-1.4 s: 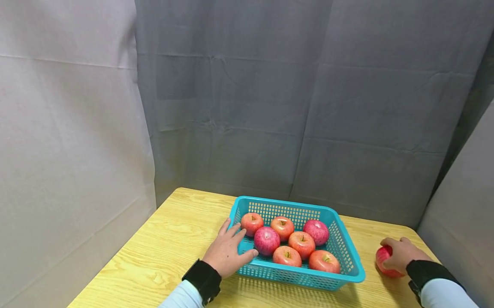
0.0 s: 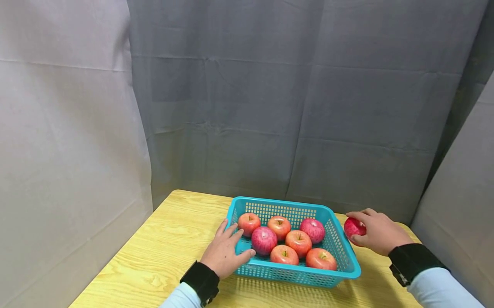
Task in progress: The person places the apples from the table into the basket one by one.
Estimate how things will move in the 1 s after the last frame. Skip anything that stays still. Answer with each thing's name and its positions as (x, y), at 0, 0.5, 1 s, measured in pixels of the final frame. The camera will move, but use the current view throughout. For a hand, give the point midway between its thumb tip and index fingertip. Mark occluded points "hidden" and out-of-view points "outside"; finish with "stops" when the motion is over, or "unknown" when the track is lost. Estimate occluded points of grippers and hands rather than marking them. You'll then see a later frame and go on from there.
red apple: (356, 229) (346, 226) (314, 230)
right hand: (353, 226) (344, 224) (317, 227)

